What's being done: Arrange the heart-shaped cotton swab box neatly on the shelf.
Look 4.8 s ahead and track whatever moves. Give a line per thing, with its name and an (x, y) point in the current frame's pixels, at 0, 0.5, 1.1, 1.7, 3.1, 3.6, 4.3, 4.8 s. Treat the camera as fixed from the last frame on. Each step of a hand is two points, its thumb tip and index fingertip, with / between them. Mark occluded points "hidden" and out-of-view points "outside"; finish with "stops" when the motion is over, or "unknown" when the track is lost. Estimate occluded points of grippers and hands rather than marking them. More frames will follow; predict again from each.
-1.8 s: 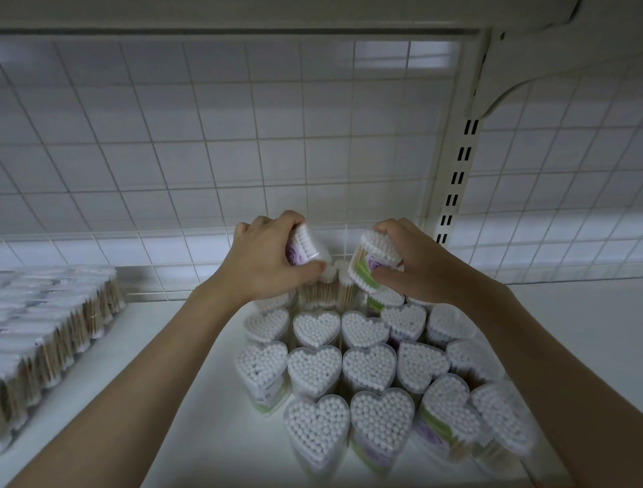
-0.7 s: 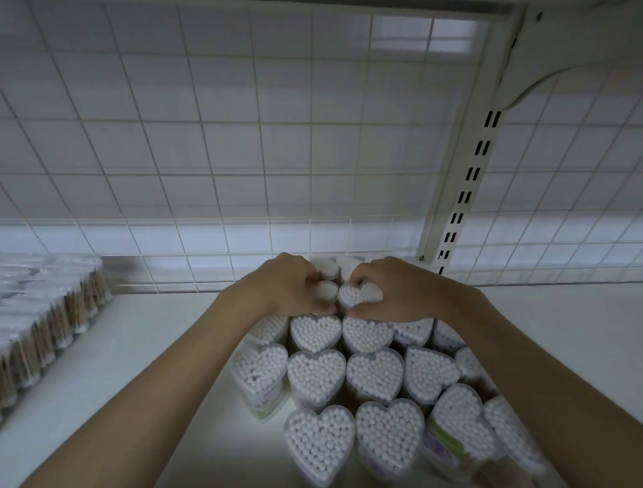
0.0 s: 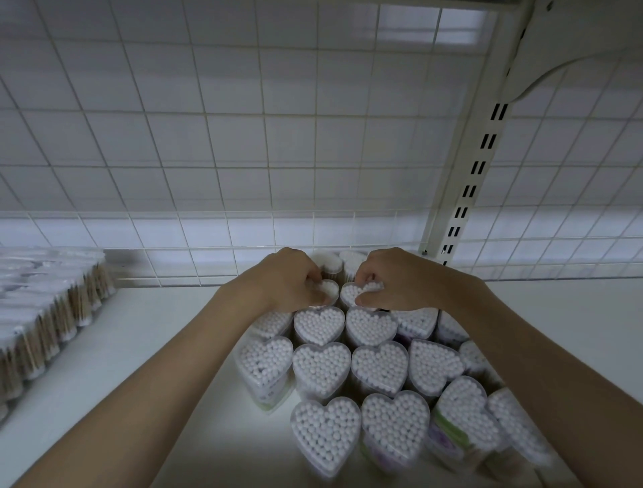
heart-shaped cotton swab box: (353, 264) (353, 264) (352, 262) (354, 261) (367, 257) (387, 227) (393, 223) (379, 222)
left hand: (333, 293)/(317, 287) (328, 297)/(322, 278) (325, 267)/(324, 253) (309, 264)/(322, 262) (327, 274)/(297, 273) (337, 257)/(316, 253) (318, 269)/(327, 254) (327, 272)/(330, 260)
right hand: (352, 298)/(350, 282) (347, 295)/(349, 277) (354, 266)/(355, 256) (353, 266)/(344, 250) (347, 246)/(365, 244) (374, 218)/(374, 206) (381, 247)/(396, 205) (364, 243)/(378, 211)

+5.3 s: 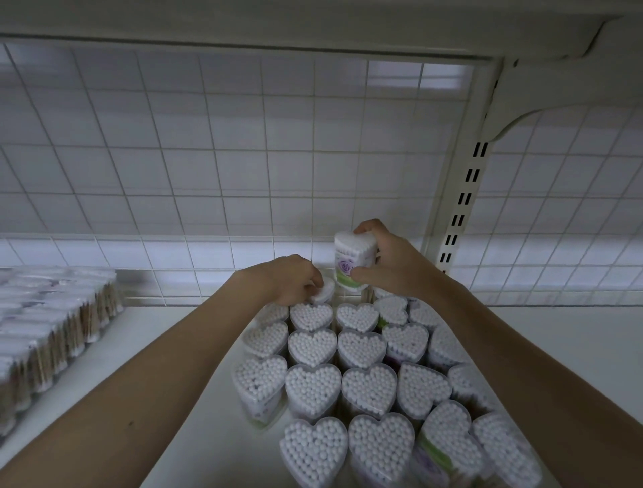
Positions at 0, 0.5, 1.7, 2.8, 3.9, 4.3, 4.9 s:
heart-shaped cotton swab box: (354, 260) (349, 271) (350, 288) (343, 290) (349, 287) stops
left hand: (313, 286)/(322, 285) (301, 292)/(301, 301) (313, 289)/(316, 292) (306, 299)/(298, 309) (316, 295)/(314, 302) (383, 320)/(380, 316) (463, 476)/(460, 439)
right hand: (349, 271)/(353, 234) (338, 281)/(344, 242) (334, 292)/(346, 282) (356, 289)/(363, 303) (358, 289)/(361, 295) (410, 317)/(398, 302) (488, 450)/(488, 414)

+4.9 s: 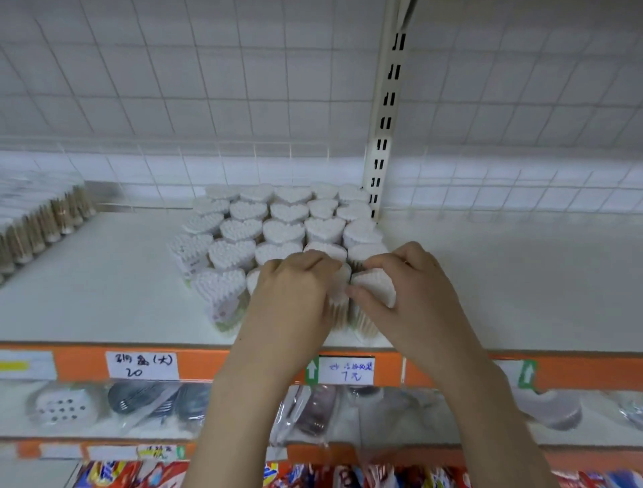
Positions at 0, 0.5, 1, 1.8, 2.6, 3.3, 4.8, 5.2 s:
heart-shaped cotton swab box: (336, 292) (345, 305) (334, 303) (338, 305) (349, 303) (338, 306) (325, 304) (325, 304)
heart-shaped cotton swab box: (372, 297) (392, 306) (387, 311) (392, 310) (397, 316) (394, 310) (379, 306) (379, 306)
left hand: (313, 291)/(333, 283) (334, 311)/(344, 296) (316, 336)/(337, 288) (345, 326)/(341, 260) (369, 336)/(340, 282) (341, 326)/(326, 279) (322, 246)/(343, 242) (340, 261)/(356, 242)
right hand: (349, 286)/(363, 269) (399, 317)/(380, 294) (380, 327)/(384, 300) (400, 330)/(377, 295) (404, 331)/(382, 295) (403, 330)/(382, 297) (392, 248)/(358, 244) (385, 265)/(347, 251)

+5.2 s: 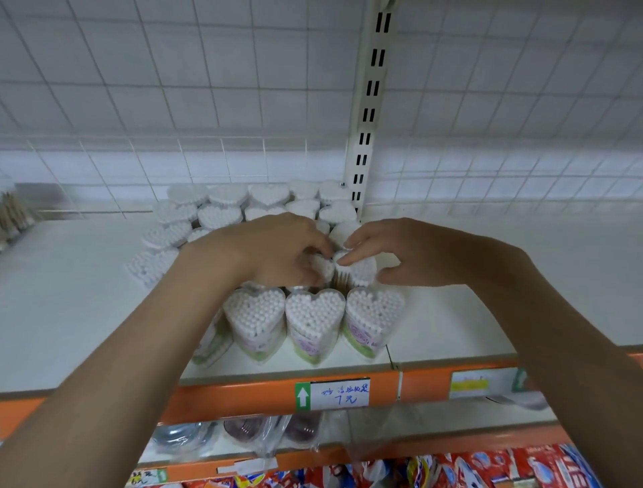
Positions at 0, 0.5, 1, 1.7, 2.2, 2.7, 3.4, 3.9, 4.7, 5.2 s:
heart-shaped cotton swab box: (355, 271) (356, 272) (358, 269) (379, 263) (399, 233) (398, 229) (375, 245) (376, 255) (361, 264) (363, 269)
left hand: (329, 275)/(344, 249) (343, 255)/(321, 239) (305, 271)/(339, 250) (341, 278)/(326, 258) (346, 264)/(320, 261) (336, 277)/(334, 248) (334, 255)/(325, 241) (324, 249)/(320, 232) (318, 247)/(318, 228) (320, 244)/(317, 236)
right hand: (376, 274)/(335, 261) (352, 280)/(334, 258) (355, 280)/(330, 258) (380, 251)/(378, 233) (399, 261)/(389, 209) (390, 259)/(408, 207) (380, 270)/(382, 220) (377, 279)/(374, 232) (362, 273)/(357, 248) (365, 281)/(356, 255)

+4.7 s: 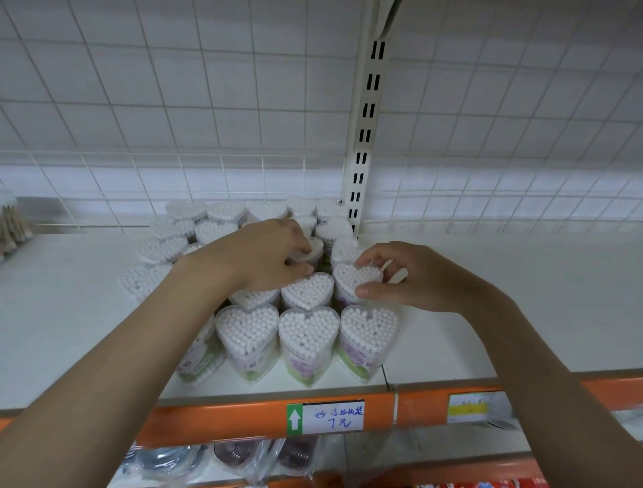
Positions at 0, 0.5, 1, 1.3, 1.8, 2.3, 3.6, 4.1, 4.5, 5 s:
heart-shaped cotton swab box: (303, 223) (303, 223) hidden hidden hidden hidden (304, 230) (313, 233) (317, 226) (326, 207)
heart-shaped cotton swab box: (334, 229) (334, 229) (334, 229) (334, 229) (334, 229) (334, 229) (344, 232) (363, 228) (372, 236) (373, 235)
left hand: (313, 264)/(314, 245) (315, 261)/(313, 253) (303, 239)/(310, 239) (312, 259)/(310, 237) (317, 251)/(317, 237) (324, 261)/(326, 238) (308, 235)/(316, 219) (333, 225)/(319, 230) (314, 245)/(310, 239) (331, 188)/(354, 173)
right hand: (357, 291)/(352, 266) (360, 300)/(351, 273) (342, 239)/(356, 234) (326, 256)/(349, 240) (347, 263)/(344, 244) (346, 264)/(339, 249) (332, 231)/(340, 219) (354, 222)/(358, 211) (362, 231)/(365, 220) (361, 231)/(365, 219)

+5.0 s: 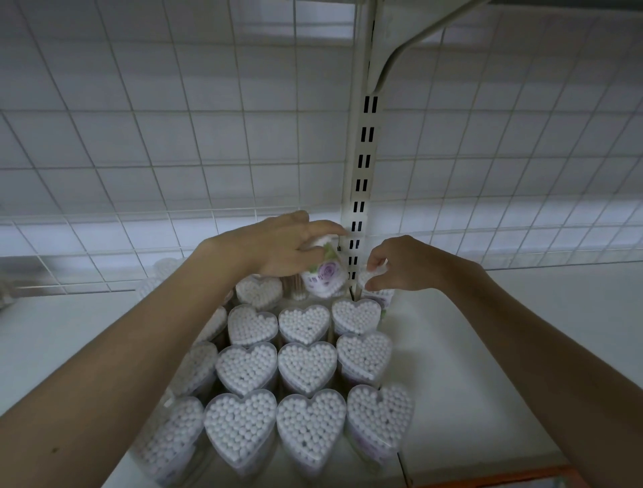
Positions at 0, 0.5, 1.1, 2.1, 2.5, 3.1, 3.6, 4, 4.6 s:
heart-shaped cotton swab box: (323, 268) (317, 256) (310, 247) (318, 273) (306, 286) (310, 290) (307, 293) stops
heart-shaped cotton swab box: (376, 286) (374, 285) (369, 279) (362, 280) (349, 286) stops
left hand: (328, 245)/(352, 226) (325, 278)/(316, 234) (320, 261)/(330, 208) (320, 293)/(329, 240) (308, 302)/(315, 265) (321, 293)/(298, 292) (315, 283)/(306, 274) (288, 240)/(294, 237) (304, 266)/(291, 255)
right hand: (363, 283)/(366, 267) (362, 283)/(365, 267) (355, 274)/(357, 261) (349, 278)/(354, 268) (338, 288)/(351, 274) (334, 295)/(341, 281) (333, 265)/(337, 270) (333, 246)/(335, 244) (320, 261)/(325, 249)

